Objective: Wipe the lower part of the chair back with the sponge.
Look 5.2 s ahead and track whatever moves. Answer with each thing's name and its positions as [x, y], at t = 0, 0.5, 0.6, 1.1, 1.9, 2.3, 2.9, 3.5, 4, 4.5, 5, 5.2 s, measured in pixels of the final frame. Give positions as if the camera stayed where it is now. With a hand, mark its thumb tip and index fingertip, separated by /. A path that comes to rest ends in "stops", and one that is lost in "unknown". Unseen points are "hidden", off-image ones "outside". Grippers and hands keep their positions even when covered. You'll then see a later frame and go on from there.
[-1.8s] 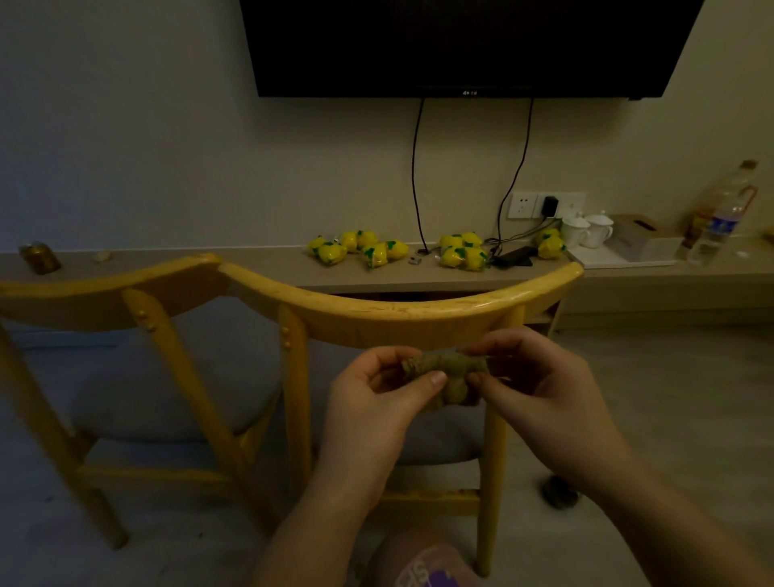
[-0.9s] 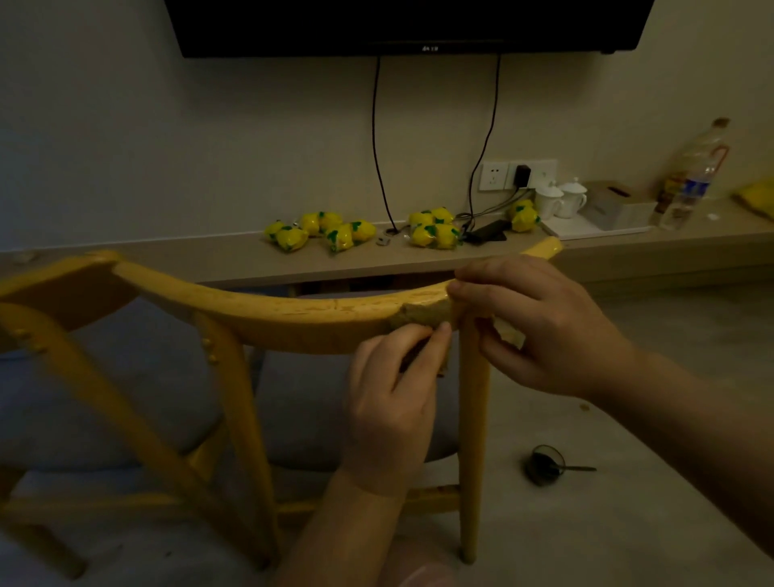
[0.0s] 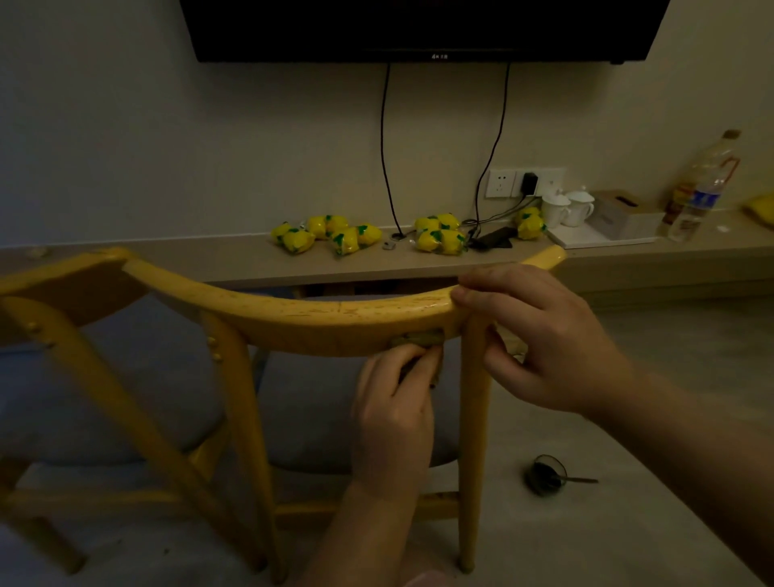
worn olive-green sponge: [418, 343] [399, 337] [397, 336] [397, 340] [362, 340] [351, 349] [326, 341] [314, 337] [310, 354] [272, 338] [249, 340] [251, 343]
left hand: [424, 369]/[428, 347] [404, 356]/[408, 339] [404, 353]/[409, 336] [405, 361]/[408, 343] [355, 360]/[370, 340] [339, 368]/[356, 349] [309, 370]/[329, 345] [299, 359]/[314, 333] [307, 374]/[315, 352] [260, 358]/[270, 336] [232, 361]/[252, 344] [239, 365]/[257, 348]
right hand: [484, 332]/[458, 291] [481, 330]/[456, 289] [479, 333]/[456, 291] [479, 336]/[455, 291] [478, 335]/[456, 292] [478, 339]/[455, 292] [476, 338]/[457, 293] [475, 338]/[458, 293] [475, 337]/[458, 290] [475, 337]/[454, 289] [466, 335]/[457, 288] [464, 335]/[457, 287]

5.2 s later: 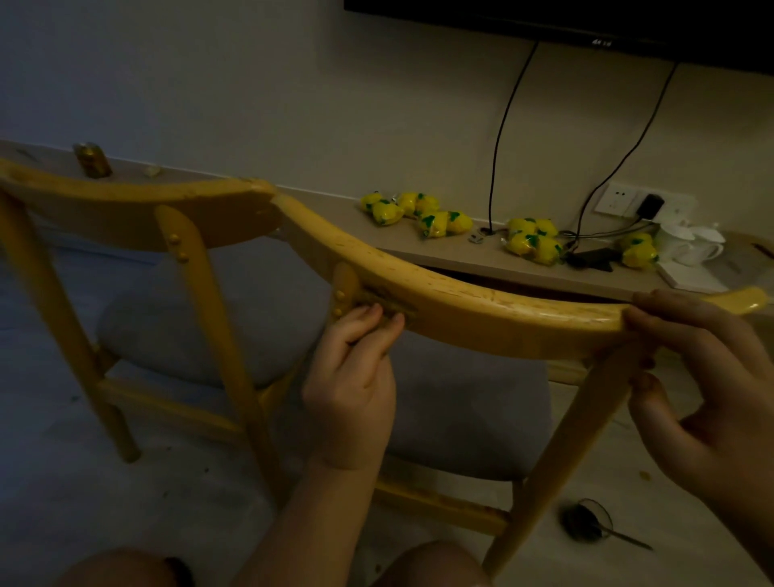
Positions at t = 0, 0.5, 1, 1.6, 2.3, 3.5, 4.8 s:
worn olive-green sponge: [385, 307] [390, 316] [431, 341] [457, 348] [503, 361] [444, 327] [338, 245]
left hand: [372, 328]/[385, 314] [382, 337]/[392, 324] [423, 368]/[433, 349] [454, 370]/[464, 351] [498, 384]/[509, 365] [419, 362]/[440, 330] [300, 277]/[323, 239]
right hand: [641, 364]/[635, 306] [638, 363]/[635, 308] [638, 360]/[633, 308] [641, 364]/[640, 307] [635, 363]/[633, 309] [637, 370]/[630, 309] [621, 365]/[626, 309]

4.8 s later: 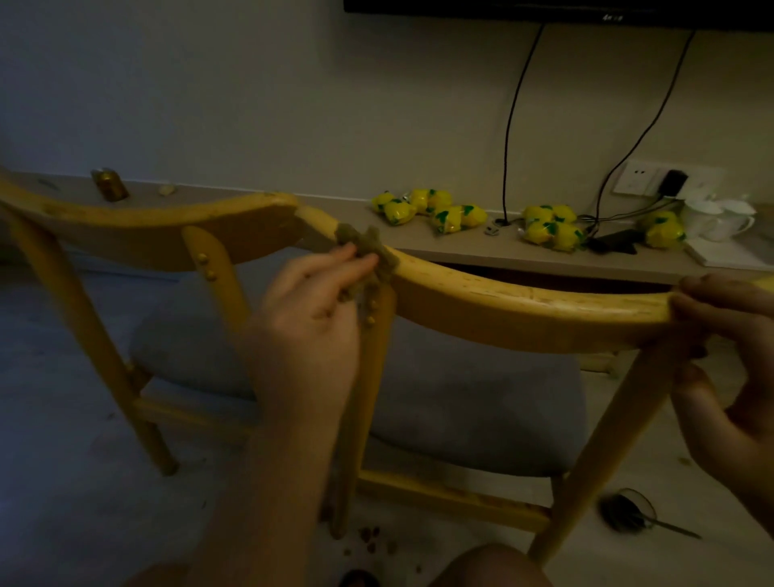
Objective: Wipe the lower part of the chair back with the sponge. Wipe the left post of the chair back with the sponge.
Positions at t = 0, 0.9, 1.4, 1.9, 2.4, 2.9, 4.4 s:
worn olive-green sponge: [366, 254] [398, 363] [332, 338] [372, 299] [372, 301] [368, 301] [362, 338]
left hand: [330, 289]/[352, 249] [390, 376]/[399, 329] [290, 352]/[331, 324] [356, 308]/[374, 289] [367, 328]/[378, 314] [354, 322]/[366, 303] [359, 351]/[376, 348]
right hand: [667, 355]/[669, 296] [438, 374]/[436, 288] [362, 367]/[379, 356] [480, 324]/[456, 272] [469, 341]/[445, 278] [465, 348]/[445, 280] [464, 352]/[448, 279]

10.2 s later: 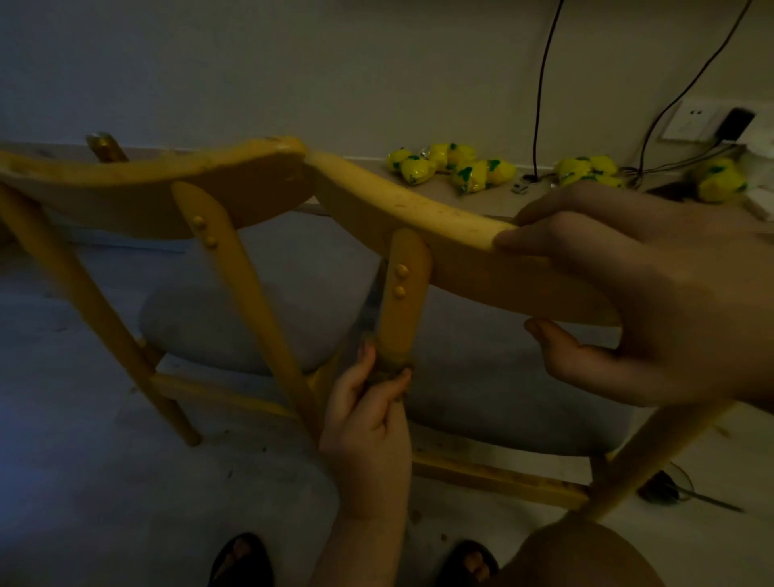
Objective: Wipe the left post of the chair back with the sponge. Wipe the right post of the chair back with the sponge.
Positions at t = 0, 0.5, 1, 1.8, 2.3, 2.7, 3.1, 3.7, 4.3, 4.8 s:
worn olive-green sponge: [391, 368] [592, 390] outside outside [743, 352] [773, 366] [742, 391] [711, 413] [666, 433] [695, 437]
left hand: [392, 386]/[405, 374] [555, 412]/[584, 344] outside [713, 399]/[740, 250] [701, 395]/[733, 253] [700, 390]/[735, 251] [707, 389]/[724, 256] [705, 386]/[721, 253] [694, 390]/[717, 257] [704, 393]/[722, 258]
right hand: [521, 306]/[501, 230] [656, 488]/[624, 327] outside outside [728, 380]/[737, 348] [747, 397]/outside [741, 418]/[744, 393] [702, 432]/[690, 407] [675, 443]/[642, 422] [701, 456]/[691, 436]

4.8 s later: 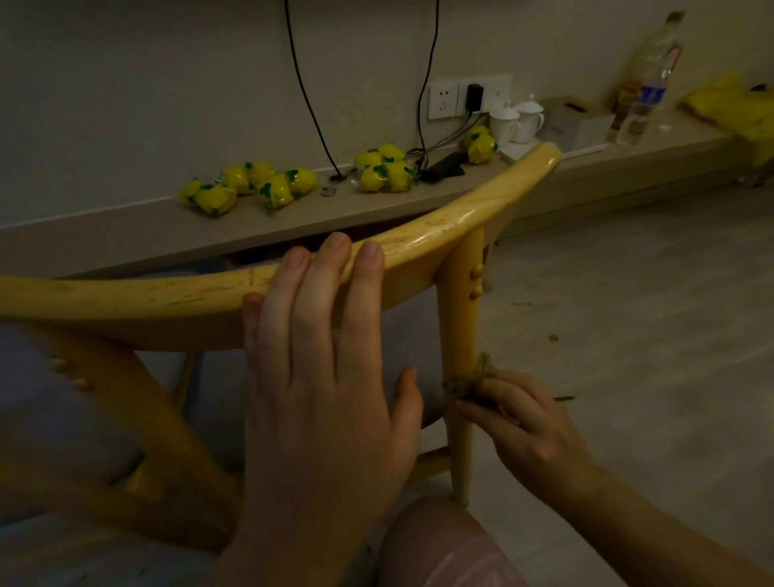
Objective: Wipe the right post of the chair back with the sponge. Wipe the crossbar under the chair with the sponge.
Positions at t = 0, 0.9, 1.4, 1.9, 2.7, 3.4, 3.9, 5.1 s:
worn olive-green sponge: [469, 382] [470, 393] [467, 408] [447, 407] [260, 554] [323, 483] [350, 494] [346, 483]
left hand: [409, 366]/[351, 251] [407, 348]/[349, 255] [407, 347]/[347, 256] [398, 352]/[346, 257] outside/[190, 528] [318, 491]/[312, 453] [345, 497]/[340, 455] [314, 497]/[326, 465]
right hand: [478, 397]/[467, 383] [474, 406]/[468, 398] [465, 418]/[452, 410] [446, 417]/[437, 401] [260, 534]/[295, 499] [333, 472]/[329, 472] [356, 488]/[354, 443] [375, 469]/[390, 479]

